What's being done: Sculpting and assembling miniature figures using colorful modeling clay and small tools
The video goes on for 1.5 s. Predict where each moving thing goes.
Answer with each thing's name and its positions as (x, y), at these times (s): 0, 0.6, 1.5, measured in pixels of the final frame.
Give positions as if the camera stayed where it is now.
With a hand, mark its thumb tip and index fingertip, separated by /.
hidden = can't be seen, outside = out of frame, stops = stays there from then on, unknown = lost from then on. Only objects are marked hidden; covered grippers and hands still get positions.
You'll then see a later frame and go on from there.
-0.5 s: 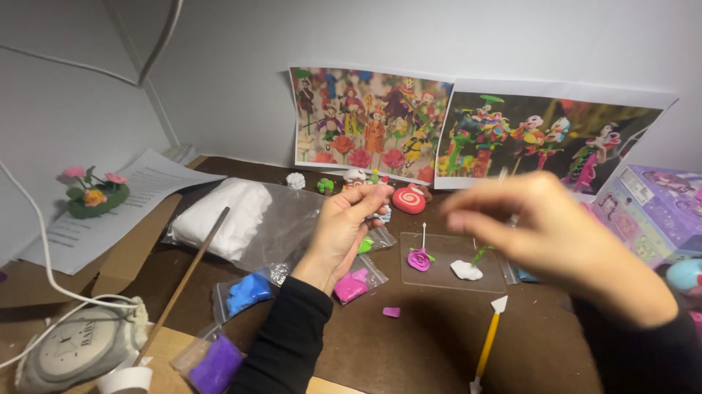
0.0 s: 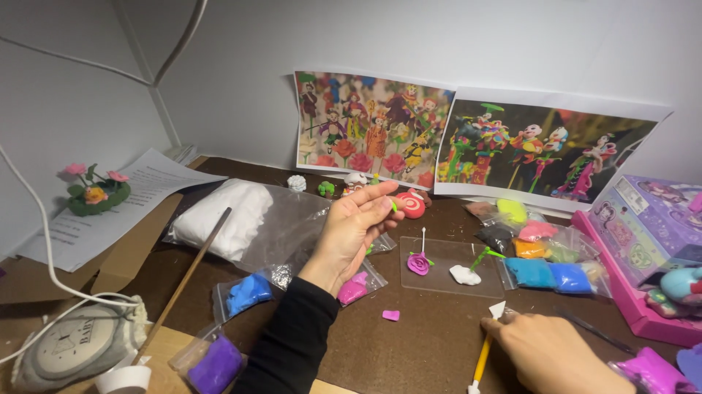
yellow sculpting tool with white tips: (484, 352) (539, 260) (446, 211)
small green clay piece: (393, 205) (395, 204) (374, 195)
left hand: (392, 202)/(397, 187) (397, 209)/(396, 194) (372, 195)/(363, 180)
right hand: (524, 347)/(488, 325) (491, 271)/(496, 272) (401, 189)/(394, 186)

